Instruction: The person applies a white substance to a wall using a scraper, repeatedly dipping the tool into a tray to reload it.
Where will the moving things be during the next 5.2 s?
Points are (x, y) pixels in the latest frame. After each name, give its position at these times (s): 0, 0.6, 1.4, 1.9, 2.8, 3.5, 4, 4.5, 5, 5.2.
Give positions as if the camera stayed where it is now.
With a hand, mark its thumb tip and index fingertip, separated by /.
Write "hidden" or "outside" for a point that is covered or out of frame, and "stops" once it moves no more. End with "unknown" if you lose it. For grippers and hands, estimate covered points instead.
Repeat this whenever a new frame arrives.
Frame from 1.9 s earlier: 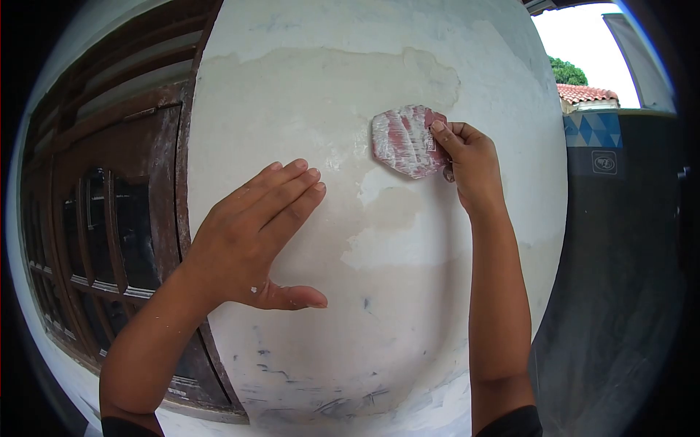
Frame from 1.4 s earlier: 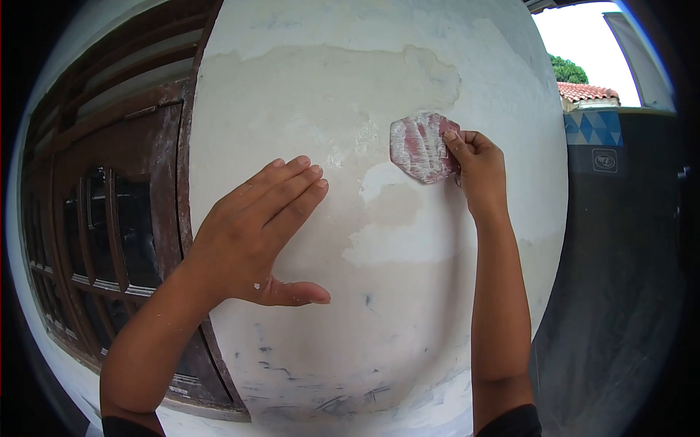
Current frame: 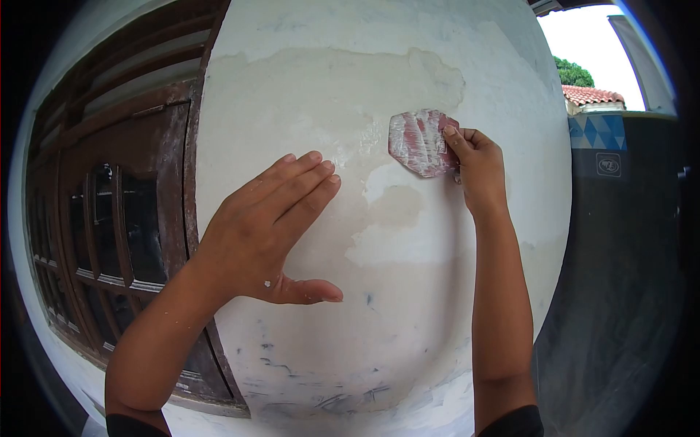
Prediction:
red plastic putty scraper: (422, 143) (423, 151) (418, 143) (444, 159) outside outside outside outside stops
right hand: (447, 125)/(448, 138) (450, 135)/(449, 147) (448, 129)/(447, 142) (471, 146)/(468, 158) (461, 435)/(447, 435) outside outside outside stops

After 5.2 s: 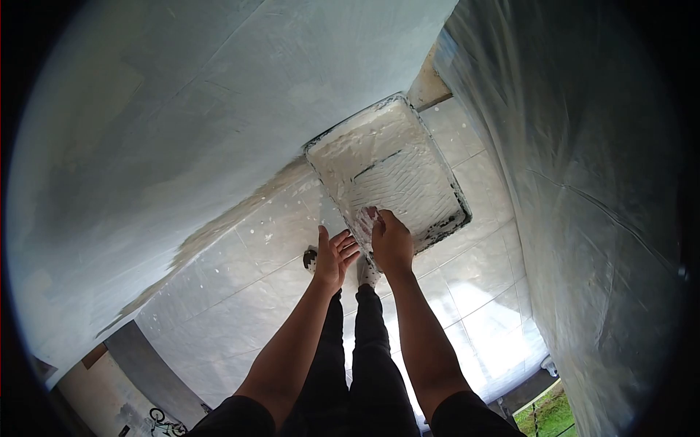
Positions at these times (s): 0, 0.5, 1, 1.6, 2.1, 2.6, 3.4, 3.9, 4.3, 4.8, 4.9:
red plastic putty scraper: (367, 226) (367, 226) (372, 228) (374, 229) (366, 221) (370, 217) (373, 214) (377, 213) (379, 224) (373, 231) (371, 236)
right hand: (380, 221)/(380, 213) (381, 221)/(382, 213) (384, 222)/(386, 214) (388, 224)/(390, 218) (382, 216)/(381, 208) (383, 214)/(383, 206) (383, 216)/(384, 207) (385, 216)/(386, 205) (393, 219)/(395, 210) (388, 227)/(389, 216) (386, 232)/(387, 221)

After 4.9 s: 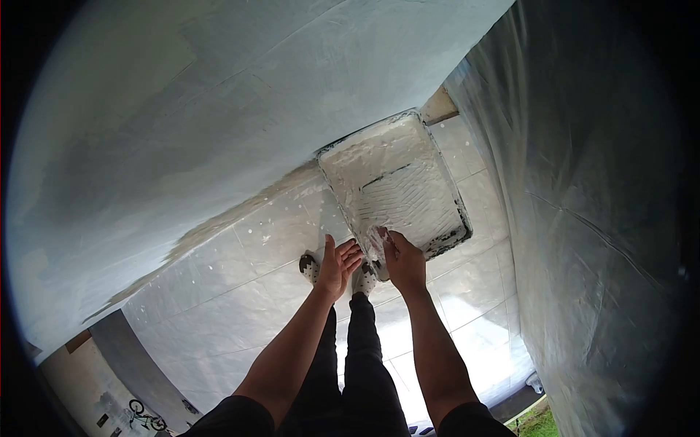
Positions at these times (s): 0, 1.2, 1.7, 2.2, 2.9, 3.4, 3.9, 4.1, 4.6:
red plastic putty scraper: (376, 245) (392, 222) (373, 226) (380, 242) (369, 228) (388, 243) (381, 247) stops
right hand: (391, 241)/(392, 231) (399, 220)/(402, 215) (381, 217)/(383, 212) (390, 244)/(392, 235) (382, 226)/(382, 218) (400, 238)/(399, 233) (393, 246)/(395, 242) (390, 246)/(393, 243) (391, 238)/(393, 236)

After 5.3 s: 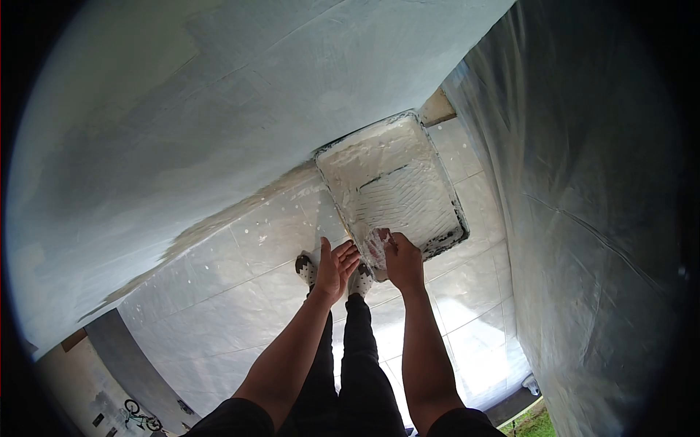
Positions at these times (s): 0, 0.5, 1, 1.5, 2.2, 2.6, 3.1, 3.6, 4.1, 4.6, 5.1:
red plastic putty scraper: (376, 248) (378, 237) (383, 238) (450, 293) hidden hidden hidden hidden hidden hidden hidden
left hand: (319, 237)/(352, 243) (319, 237)/(352, 243) (317, 237)/(349, 242) (221, 310)/(299, 267) unknown
right hand: (388, 243)/(391, 242) (389, 233)/(392, 232) (395, 231)/(395, 233) (465, 336)/(464, 286) unknown

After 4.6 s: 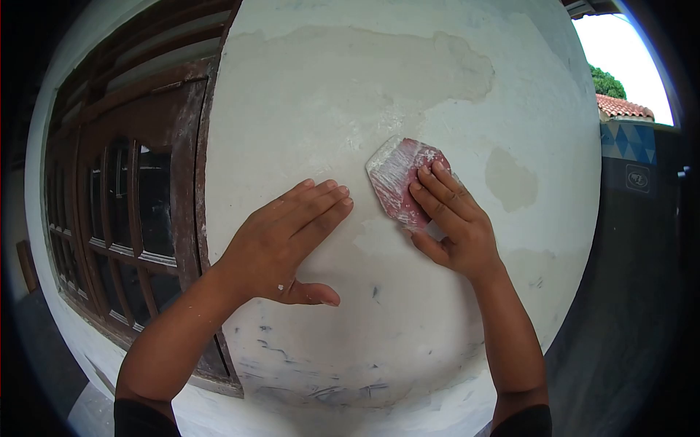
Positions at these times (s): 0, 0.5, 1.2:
red plastic putty scraper: (406, 181) (409, 189) (416, 192)

